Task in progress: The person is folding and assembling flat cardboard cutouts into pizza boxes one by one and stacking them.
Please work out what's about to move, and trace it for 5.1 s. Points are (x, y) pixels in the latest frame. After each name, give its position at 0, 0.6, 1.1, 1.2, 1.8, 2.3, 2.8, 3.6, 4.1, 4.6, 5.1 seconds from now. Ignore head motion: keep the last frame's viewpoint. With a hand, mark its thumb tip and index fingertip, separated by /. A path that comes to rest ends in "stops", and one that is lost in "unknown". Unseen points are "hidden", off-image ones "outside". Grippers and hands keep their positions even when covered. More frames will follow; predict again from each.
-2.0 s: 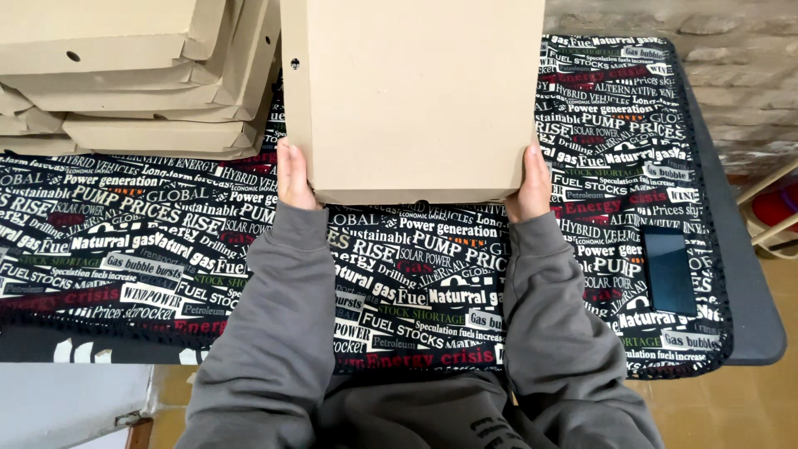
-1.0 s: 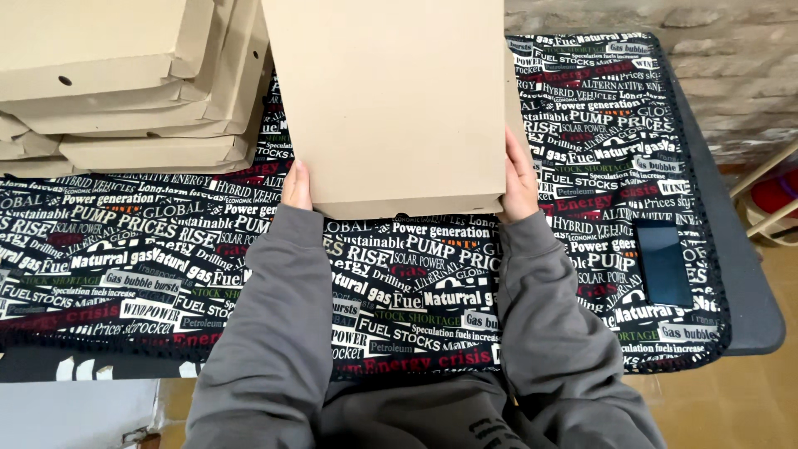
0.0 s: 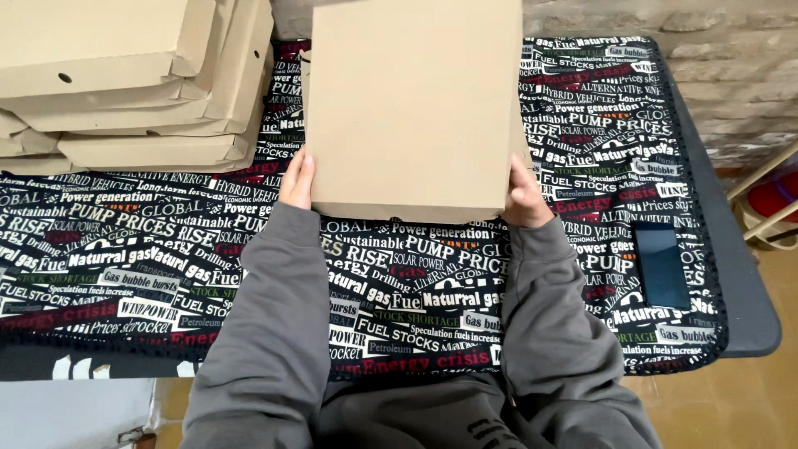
closed cardboard pizza box: (411, 106) (404, 102) (409, 101) (407, 98) (410, 107) (375, 180) (369, 181) (364, 185) (367, 188) (369, 187) (408, 102)
left hand: (313, 156)/(313, 142) (323, 150)/(317, 147) (315, 155)/(317, 144) (312, 158)/(310, 141) (304, 163)/(305, 133) (224, 152)/(239, 129) (222, 160)/(216, 125) (224, 157)/(219, 131) (224, 160)/(218, 132) (209, 153)/(214, 130) (346, 216)/(293, 125)
right hand: (509, 193)/(491, 139) (471, 186)/(477, 158) (510, 192)/(509, 120) (523, 172)/(506, 118) (500, 156)/(517, 125) (478, 180)/(478, 151) (474, 177)/(471, 160) (468, 178)/(460, 159) (470, 178)/(463, 162) (466, 177)/(465, 155) (501, 149)/(502, 131)

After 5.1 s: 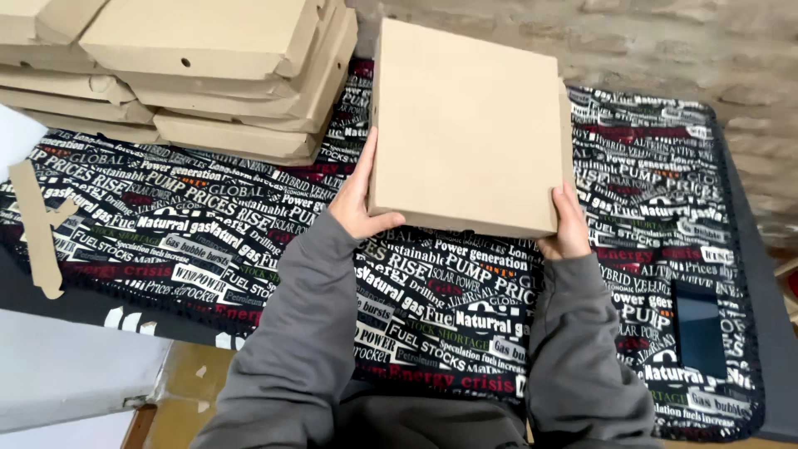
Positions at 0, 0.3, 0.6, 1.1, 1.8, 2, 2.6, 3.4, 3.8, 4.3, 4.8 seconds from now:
closed cardboard pizza box: (466, 131) (357, 60) (230, 26) (172, 23) (236, 38) stops
cardboard pizza box lid cutout: (511, 136) (511, 136) (511, 136) (511, 136) (475, 138) (475, 139) (475, 133) (474, 133) (473, 148) (459, 194) (468, 204)
left hand: (405, 223)/(374, 133) (253, 130)/(233, 62) (99, 56)/(111, 64) (205, 53)/(161, 23) (373, 181)/(381, 170) (382, 173)/(382, 172) (401, 192)/(398, 168) (382, 175)/(375, 171) (396, 201)/(389, 185) (332, 154)/(323, 139) (358, 165)/(354, 144)
right hand: (554, 188)/(555, 172) (482, 114)/(492, 75) (318, 73)/(334, 20) (272, 74)/(271, 22) (479, 217)/(476, 196) (485, 213)/(481, 204) (486, 205)/(476, 194) (560, 196)/(551, 169) (561, 180)/(568, 162) (561, 197)/(560, 166) (565, 202)/(561, 173)

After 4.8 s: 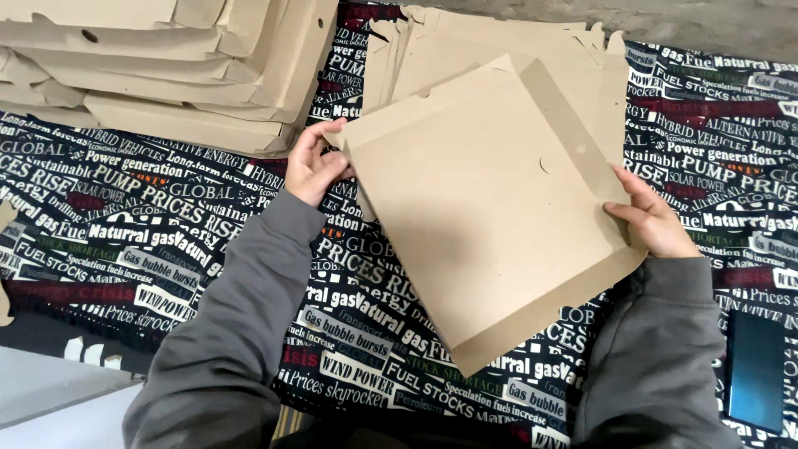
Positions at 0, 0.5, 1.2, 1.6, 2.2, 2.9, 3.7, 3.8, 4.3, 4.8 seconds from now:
cardboard pizza box lid cutout: (484, 206) (490, 210) (481, 211) (481, 211) (478, 213) (472, 218) (486, 151) (501, 127) (469, 124) (473, 125)
left hand: (345, 159)/(339, 131) (346, 152)/(349, 123) (342, 148)/(348, 129) (345, 156)/(351, 141) (331, 149)/(331, 150) (317, 149)/(321, 134) (346, 152)/(330, 114) (375, 171)/(359, 134) (488, 266)/(487, 246) (480, 255)/(470, 252)
right hand: (609, 206)/(607, 165) (611, 205)/(605, 166) (606, 206)/(599, 168) (607, 205)/(601, 168) (615, 197)/(608, 164) (602, 198)/(593, 167) (623, 181)/(624, 146) (630, 176)/(634, 145) (545, 216)/(526, 196) (498, 238)/(498, 226)

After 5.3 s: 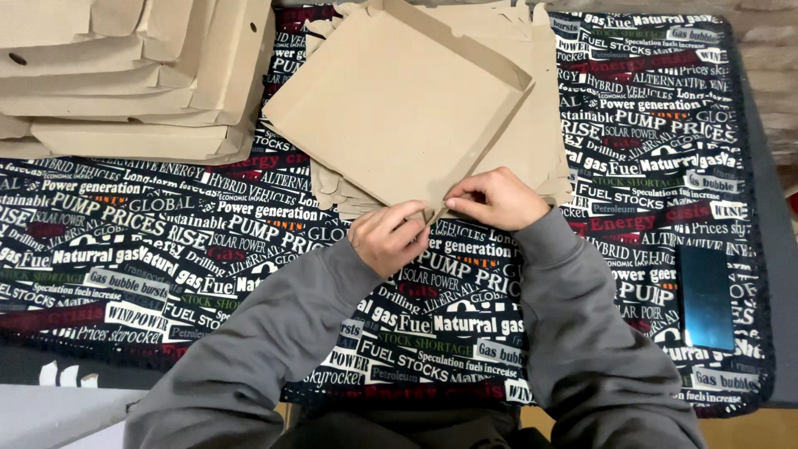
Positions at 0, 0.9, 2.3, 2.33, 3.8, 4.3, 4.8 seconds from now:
cardboard pizza box base cutout: (534, 131) (534, 131) (441, 102) (442, 103) (444, 97) (419, 134) (406, 118)
left hand: (426, 221)/(418, 226) (431, 226)/(421, 224) (322, 185)/(326, 172) (324, 184)/(327, 172) (368, 174)/(362, 175) (290, 163)/(296, 132) (422, 272)/(415, 265)
right hand: (448, 207)/(446, 203) (539, 126)/(539, 97) (456, 213)/(447, 185) (456, 213)/(447, 186) (502, 160)/(494, 152) (499, 211)/(486, 179) (454, 250)/(439, 225)

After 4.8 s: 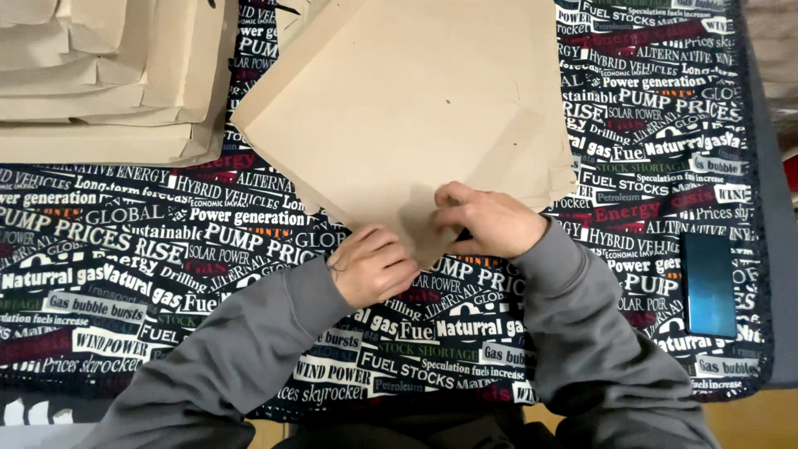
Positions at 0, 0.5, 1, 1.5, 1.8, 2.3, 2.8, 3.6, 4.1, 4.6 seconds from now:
cardboard pizza box lid cutout: hidden hidden hidden hidden hidden hidden hidden outside (499, 62) (417, 87)
cardboard pizza box base cutout: (393, 106) (388, 107) (380, 106) (400, 144) (411, 149) (405, 118) (414, 106) (412, 109) (491, 207) (424, 116)
left hand: (419, 277)/(411, 268) (421, 272)/(407, 268) (419, 256)/(403, 243) (419, 283)/(400, 285) (423, 290)/(404, 289) (415, 250)/(402, 230) (130, 25)/outside outside outside outside
right hand: (452, 251)/(435, 225) (437, 229)/(437, 225) (424, 244)/(418, 233) (558, 127)/(570, 124) (572, 121)/(561, 122) (537, 141)/(544, 127) (547, 132)/(546, 127) (555, 119)/(541, 124) (613, 115)/(553, 111) (555, 121)/(539, 116)

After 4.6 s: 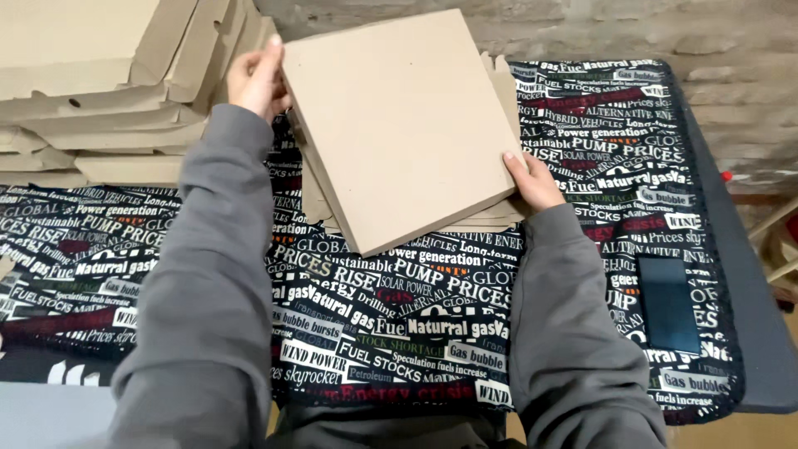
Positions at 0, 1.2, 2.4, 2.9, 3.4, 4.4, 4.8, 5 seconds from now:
cardboard pizza box lid cutout: (399, 128) (382, 134) (358, 186) (362, 207) (387, 201) (400, 128) (394, 94) (309, 51)
cardboard pizza box base cutout: (405, 150) (387, 149) (361, 195) (365, 218) (389, 212) (401, 142) (396, 109) (315, 67)
left hand: (284, 47)/(264, 51) (319, 150)/(308, 154) (230, 150)/(246, 132) (226, 159)/(250, 141) (286, 143)/(285, 141) (317, 161)/(304, 138) (299, 156)/(281, 117) (218, 147)/(171, 94)
right hand: (507, 154)/(503, 155) (477, 157)/(482, 161) (448, 159)/(463, 157) (442, 169)/(454, 173) (466, 184)/(468, 157) (482, 155)/(492, 141) (512, 143)/(486, 133) (511, 153)/(484, 156)

